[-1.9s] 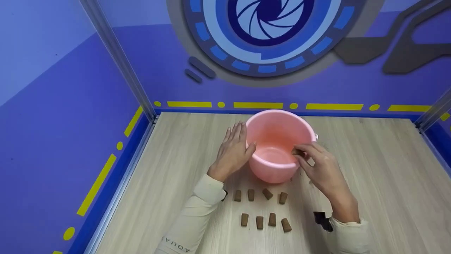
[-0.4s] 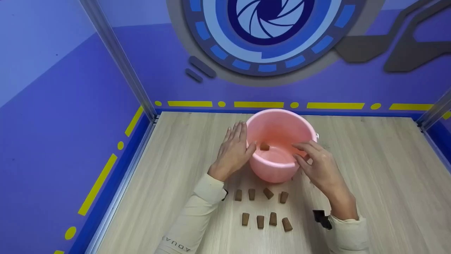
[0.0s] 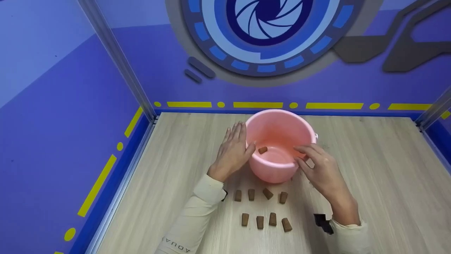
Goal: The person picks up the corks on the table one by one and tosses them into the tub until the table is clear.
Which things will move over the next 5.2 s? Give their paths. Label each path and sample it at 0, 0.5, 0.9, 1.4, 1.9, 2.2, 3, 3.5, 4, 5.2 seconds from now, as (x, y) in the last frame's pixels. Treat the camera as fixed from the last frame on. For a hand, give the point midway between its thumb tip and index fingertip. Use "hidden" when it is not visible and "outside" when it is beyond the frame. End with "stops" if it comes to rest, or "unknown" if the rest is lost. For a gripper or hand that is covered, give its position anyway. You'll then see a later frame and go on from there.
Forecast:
right hand: (297, 157) (300, 162) (300, 166) (299, 173) (299, 180) (299, 185) (300, 194) (299, 200) (295, 206) (286, 222)

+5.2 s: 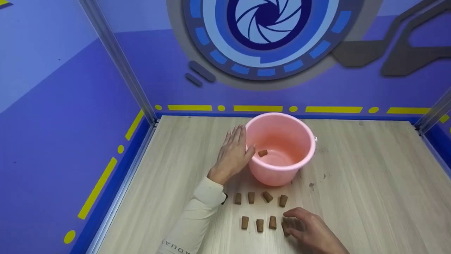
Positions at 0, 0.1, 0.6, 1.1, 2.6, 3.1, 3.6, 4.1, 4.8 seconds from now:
brown cork: (286, 229) (286, 229) (286, 229) (286, 228) (285, 224) (286, 215) (288, 207) (291, 196) (292, 184)
right hand: (286, 226) (285, 226) (284, 228) (284, 230) (283, 225) (284, 217) (285, 210) (288, 200) (289, 187)

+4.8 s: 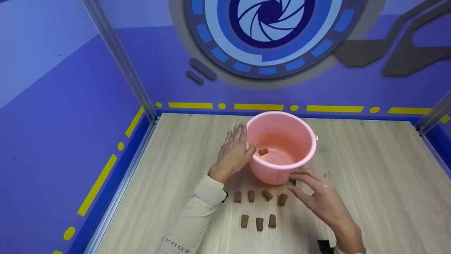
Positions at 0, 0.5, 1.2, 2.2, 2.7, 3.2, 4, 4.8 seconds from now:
brown cork: (292, 183) (293, 173) (292, 161) (290, 156) hidden hidden hidden hidden
right hand: (289, 186) (292, 176) (291, 165) (289, 160) (289, 160) (293, 155) (308, 133) (302, 133)

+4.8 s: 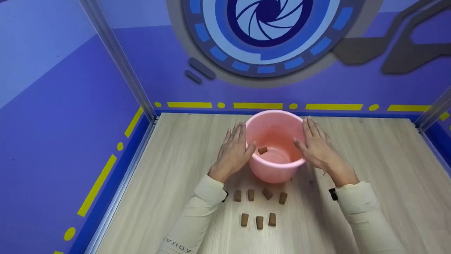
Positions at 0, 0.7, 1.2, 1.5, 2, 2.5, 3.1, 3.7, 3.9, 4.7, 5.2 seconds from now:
left hand: (251, 136) (251, 135) (241, 143) (240, 153) (243, 177) (243, 197) (249, 211) (251, 220) stops

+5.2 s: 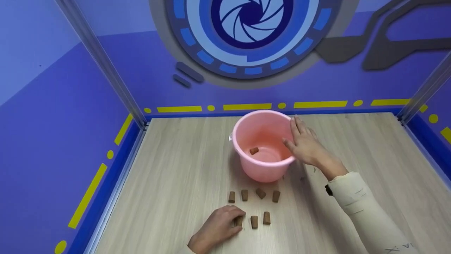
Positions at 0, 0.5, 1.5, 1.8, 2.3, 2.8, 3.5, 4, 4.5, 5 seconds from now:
brown cork: (239, 221) (239, 220) (241, 218) (242, 214) (242, 203) (242, 191) (243, 180) (241, 168) (243, 157) (248, 150)
left hand: (245, 223) (245, 222) (248, 220) (249, 216) (248, 205) (249, 193) (249, 181) (247, 168) (248, 158) (252, 151)

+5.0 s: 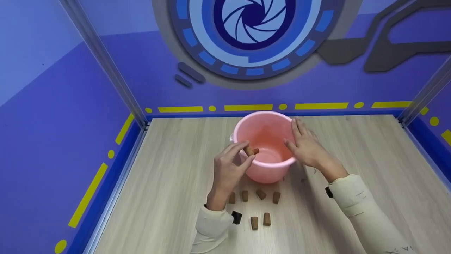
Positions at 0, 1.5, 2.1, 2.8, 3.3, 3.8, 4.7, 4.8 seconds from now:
brown cork: (249, 151) (260, 159) (266, 149) stops
left hand: (254, 152) (258, 151) (254, 153) (246, 159) (243, 164) (241, 173) (239, 186) (240, 188)

